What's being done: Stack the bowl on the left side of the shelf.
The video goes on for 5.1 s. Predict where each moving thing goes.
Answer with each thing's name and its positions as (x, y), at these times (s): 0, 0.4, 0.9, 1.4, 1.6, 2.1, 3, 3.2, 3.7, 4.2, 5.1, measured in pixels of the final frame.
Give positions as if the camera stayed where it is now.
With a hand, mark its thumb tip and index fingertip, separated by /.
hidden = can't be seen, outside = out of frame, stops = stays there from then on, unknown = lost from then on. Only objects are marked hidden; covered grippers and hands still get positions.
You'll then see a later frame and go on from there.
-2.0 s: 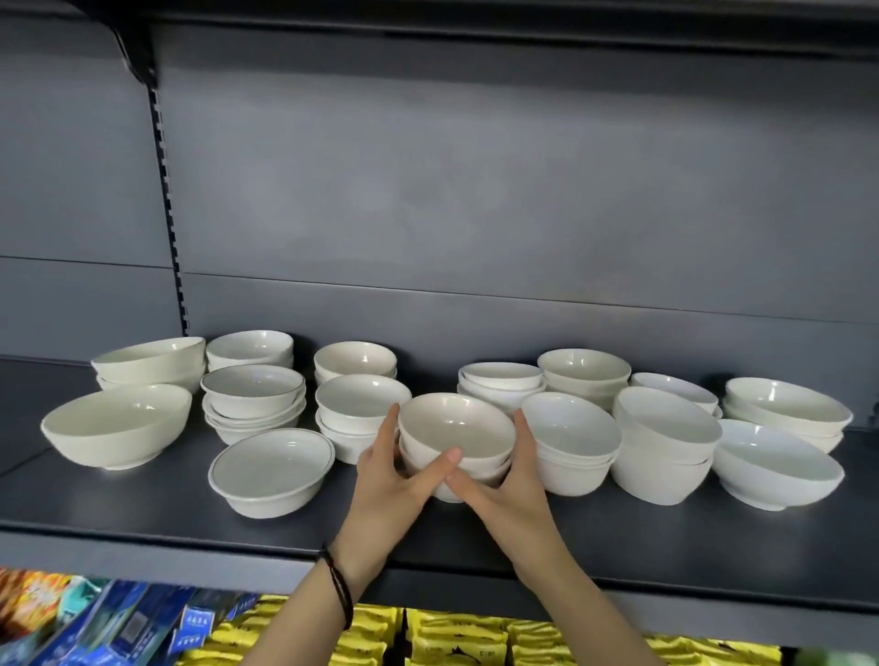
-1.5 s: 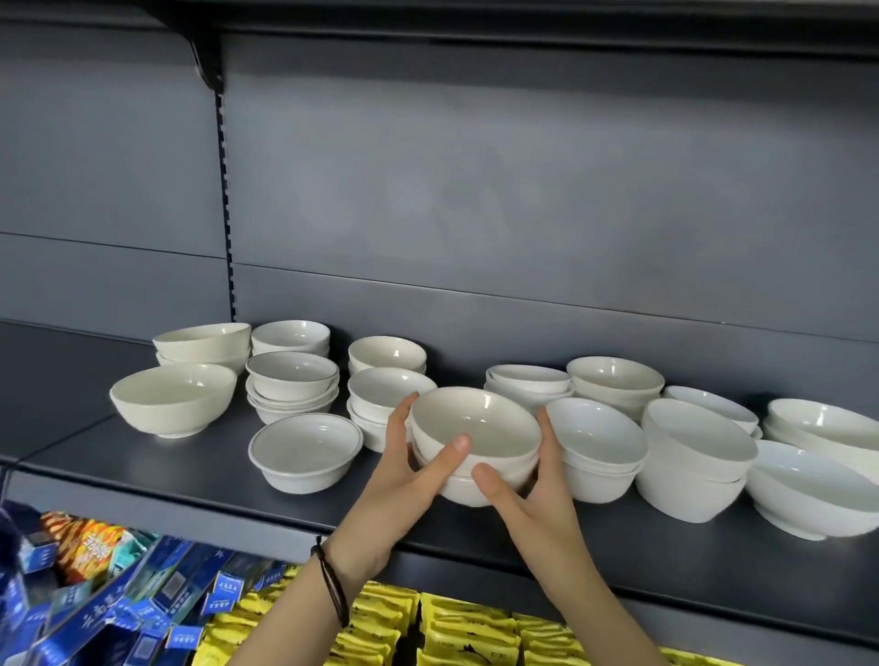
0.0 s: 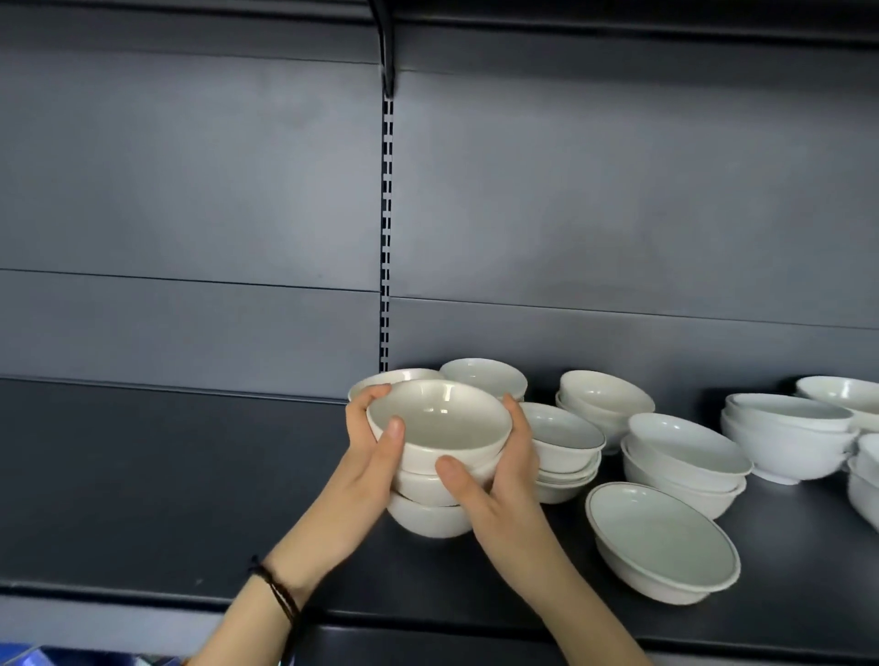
pair of nested cream bowls: (438, 439) (436, 447) (435, 454) (430, 449) (415, 402) (394, 331) (391, 361) stops
cream bowl: (431, 518) (431, 518) (431, 518) (431, 511) (414, 464) (394, 380) (391, 403) (385, 405) stops
left hand: (404, 411)/(404, 386) (410, 440)/(405, 406) (411, 457)/(391, 407) (421, 540)/(383, 402) (402, 486)/(358, 360) (385, 376)/(360, 306) (386, 399)/(352, 327) (373, 401)/(342, 323) (382, 431)/(352, 340) (377, 410)/(340, 335) (365, 414)/(345, 382)
right hand: (437, 464)/(499, 388) (434, 478)/(497, 404) (455, 493)/(480, 418) (431, 537)/(490, 410) (420, 489)/(479, 369) (387, 382)/(440, 294) (382, 406)/(434, 330) (384, 408)/(438, 336) (371, 457)/(438, 344) (390, 410)/(447, 348) (409, 413)/(429, 376)

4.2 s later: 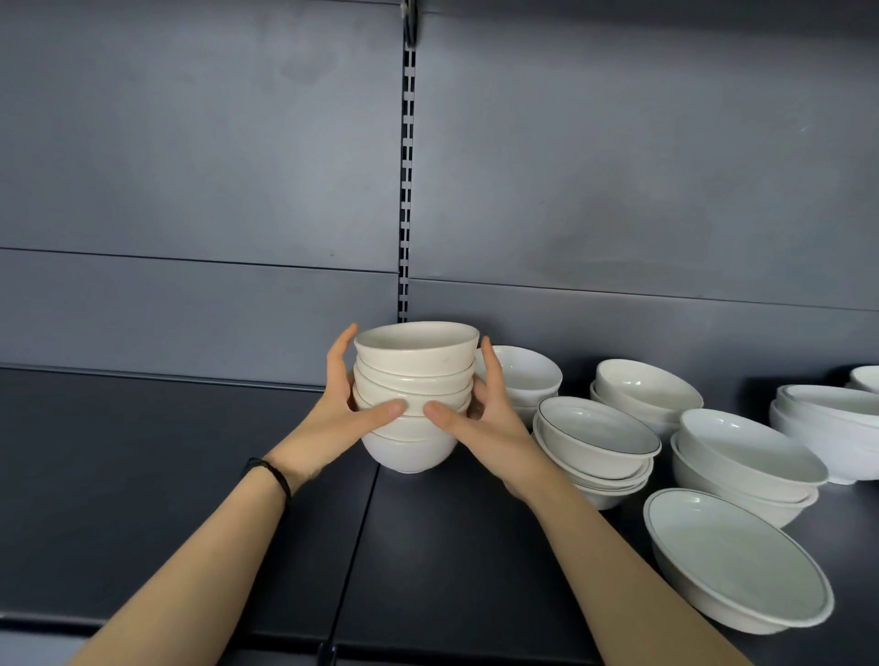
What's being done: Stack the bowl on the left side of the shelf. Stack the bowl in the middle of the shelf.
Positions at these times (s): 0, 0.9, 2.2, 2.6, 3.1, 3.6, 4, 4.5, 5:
shallow rimmed white bowl: (738, 559) (738, 559) (758, 568) (757, 571) (653, 416) (604, 414) (612, 420) (565, 432) (559, 433)
stack of shallow white bowls: (596, 450) (596, 450) (596, 450) (596, 450) (596, 450) (596, 450) (610, 480) (572, 497) (577, 502)
left hand: (407, 409)/(361, 323) (394, 413)/(368, 376) outside/(651, 490) (847, 659)/(737, 528) (681, 452)/(608, 373) (621, 444)/(556, 376) (636, 445)/(561, 379) (556, 424)/(505, 375) (565, 431)/(498, 383)
right hand: (421, 408)/(479, 337) (443, 411)/(461, 368) (822, 625)/(788, 529) (790, 634)/(750, 540) (673, 452)/(671, 407) (620, 437)/(647, 379) (637, 430)/(646, 383) (582, 450)/(577, 403) (578, 445)/(566, 392)

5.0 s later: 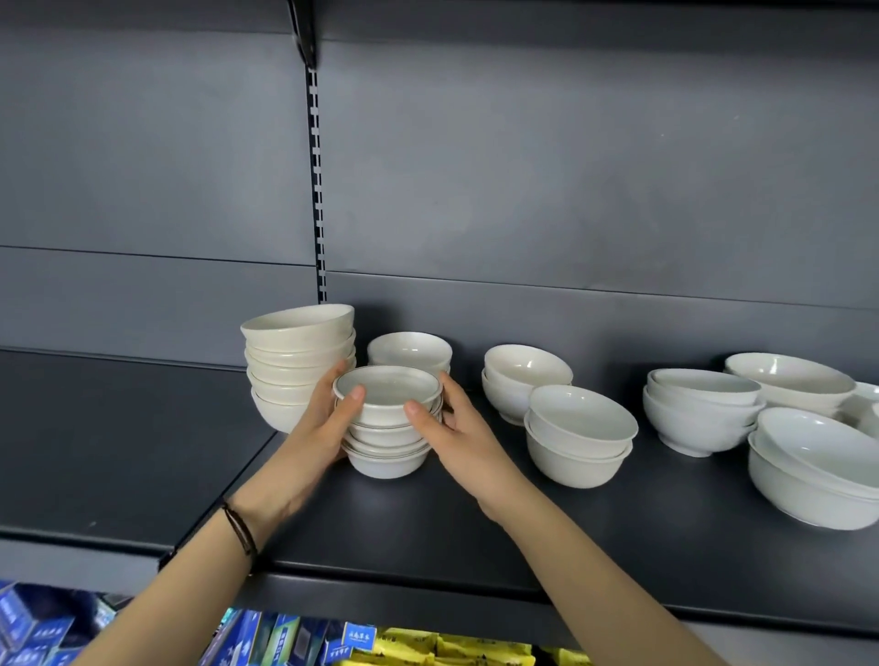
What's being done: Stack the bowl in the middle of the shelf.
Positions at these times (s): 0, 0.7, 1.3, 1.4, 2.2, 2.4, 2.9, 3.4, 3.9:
stack of shallow white bowls: (386, 446) (436, 451) stops
pair of nested white bowls: (580, 434) (580, 434) (580, 434) (584, 437) (531, 443) stops
small cream bowl: (527, 367) (527, 367) (527, 367) (527, 367) (531, 368) (527, 367) (537, 364) (580, 352) (533, 367)
left hand: (371, 386)/(359, 355) (434, 438)/(431, 419) (594, 480)/(549, 432) (600, 465)/(556, 409) (548, 447)/(489, 388) (547, 444)/(488, 387) stops
right hand: (399, 403)/(421, 364) (572, 452)/(564, 441) (619, 481)/(643, 408) (609, 464)/(619, 408) (560, 391)/(562, 369) (541, 394)/(547, 378) (545, 373)/(560, 376) (583, 363)/(600, 366) (539, 384)/(555, 384)

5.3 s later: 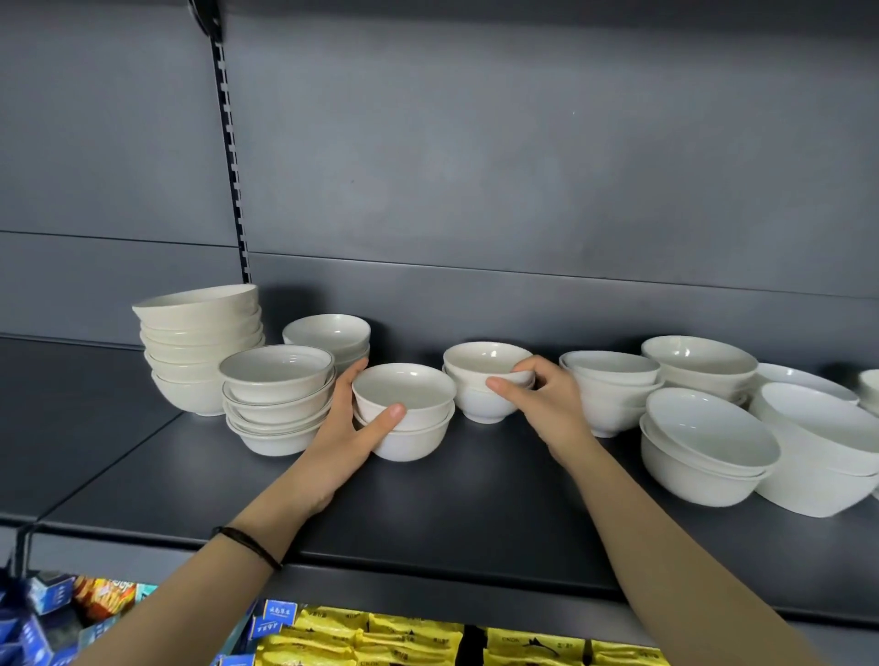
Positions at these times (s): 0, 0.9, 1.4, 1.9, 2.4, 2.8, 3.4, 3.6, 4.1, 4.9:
pair of nested white bowls: (404, 409) (410, 404) (410, 403) (412, 404) (443, 415) (531, 427) (537, 424) (536, 422) (534, 423) (530, 445)
small cream bowl: (488, 364) (492, 342) (498, 356) (490, 364) (478, 354) stops
footed white bowl: (483, 401) (487, 402) (487, 402) (485, 405) (508, 388) stops
small white bowl: (610, 367) (610, 367) (610, 367) (610, 367) (610, 367) (610, 367) (610, 365) (608, 365) (592, 347) (534, 391)
left hand: (406, 404)/(371, 357) (401, 394)/(371, 356) (405, 403)/(378, 359) (412, 420)/(384, 368) (431, 435)/(416, 378) (531, 446)/(497, 382) (529, 442)/(500, 400) (522, 438)/(497, 401) (516, 434)/(495, 405) (527, 443)/(490, 360)
right hand: (488, 380)/(510, 382) (499, 359)/(519, 364) (483, 371)/(509, 375) (485, 397)/(510, 365) (540, 364)/(528, 347) (632, 376)/(635, 367) (617, 376)/(634, 381) (621, 364)/(631, 369) (607, 353)/(621, 356) (540, 419)/(562, 372)

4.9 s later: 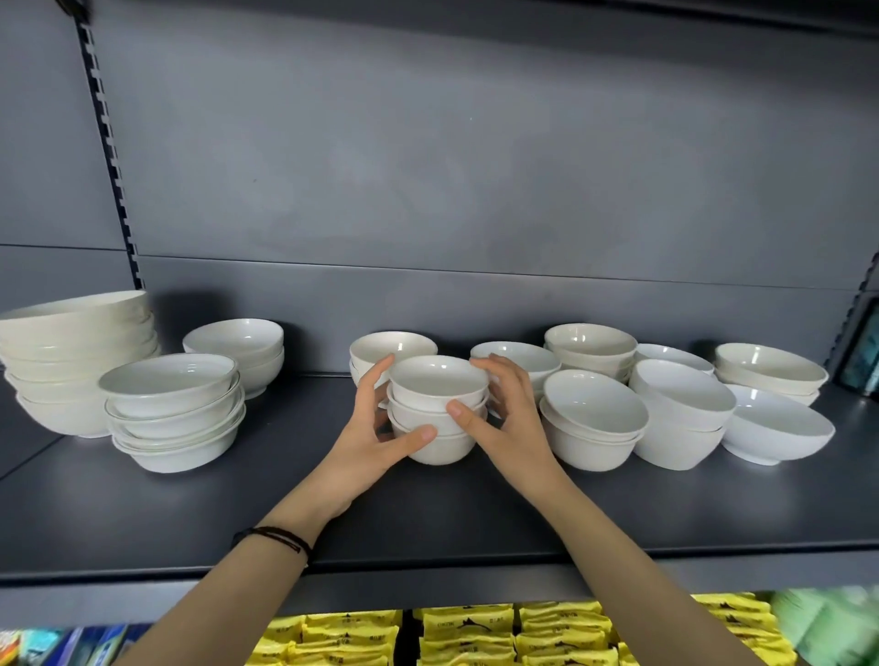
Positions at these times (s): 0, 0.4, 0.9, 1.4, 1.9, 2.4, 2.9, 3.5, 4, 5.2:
pair of nested white bowls: (435, 434) (419, 440) (414, 442) (501, 390) (596, 382) (603, 395) (594, 401) (535, 409) (531, 401) (526, 404)
small white bowl: (437, 382) (422, 386) (420, 395) (533, 335) (645, 336) (657, 348) (647, 354) (579, 363) (571, 361) (558, 363)
pair of nested white bowls: (593, 419) (593, 419) (593, 419) (593, 419) (593, 419) (593, 419) (605, 454) (544, 466) (536, 466) (532, 467)
left hand: (434, 432)/(398, 356) (417, 412)/(392, 380) (440, 446)/(415, 380) (524, 401)/(481, 323) (607, 424)/(558, 318) (619, 433)/(569, 328) (616, 440)/(554, 332) (544, 444)/(494, 334) (546, 420)/(489, 332) (537, 409)/(484, 324)
right hand: (444, 408)/(463, 362) (428, 425)/(455, 371) (420, 440)/(458, 369) (515, 417)/(556, 316) (614, 418)/(643, 327) (622, 426)/(651, 338) (609, 433)/(643, 344) (553, 445)/(589, 344) (548, 433)/(583, 344) (534, 447)/(583, 347)

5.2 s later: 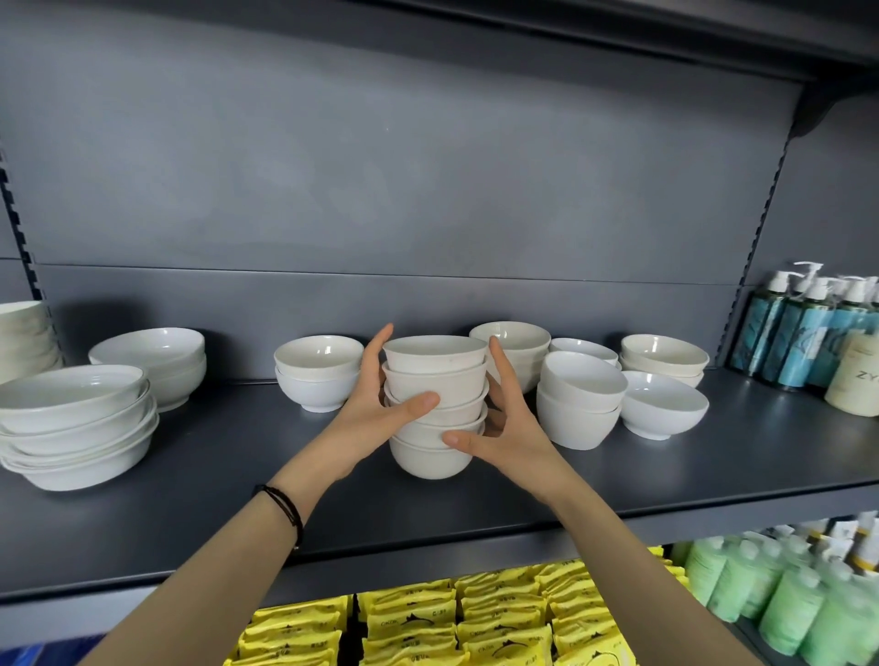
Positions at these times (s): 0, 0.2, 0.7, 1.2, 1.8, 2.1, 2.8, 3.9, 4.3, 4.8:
pair of nested white bowls: (435, 395) (411, 395) (291, 395) (219, 391) (228, 389) (227, 390) (231, 378) (279, 341) (286, 336) (291, 339)
small cream bowl: (319, 356) (319, 356) (319, 356) (319, 356) (319, 356) (319, 356) (325, 355) (347, 377) stops
footed white bowl: (317, 391) (317, 391) (317, 391) (317, 391) (317, 391) (317, 391) (322, 389) (344, 418) stops
small white bowl: (435, 353) (410, 353) (287, 350) (216, 344) (224, 345) (224, 345) (227, 336) (271, 307) (279, 309) (288, 307)
pair of nested white bowls: (434, 452) (410, 452) (299, 455) (236, 451) (242, 449) (244, 449) (245, 438) (282, 386) stops
left hand: (442, 399)/(397, 323) (416, 391)/(366, 329) (301, 427)/(238, 337) (223, 416)/(187, 340) (213, 430)/(199, 380) (243, 431)/(199, 363) (254, 411)/(189, 342) (280, 347)/(225, 322) (288, 353)/(242, 319) (276, 365)/(243, 357)
right hand: (443, 435)/(487, 341) (417, 437)/(460, 337) (300, 442)/(341, 338) (230, 435)/(281, 332) (216, 459)/(283, 343) (263, 399)/(298, 343) (300, 399)/(343, 373) (350, 431)/(376, 385) (345, 435)/(375, 375) (346, 435)/(374, 370)

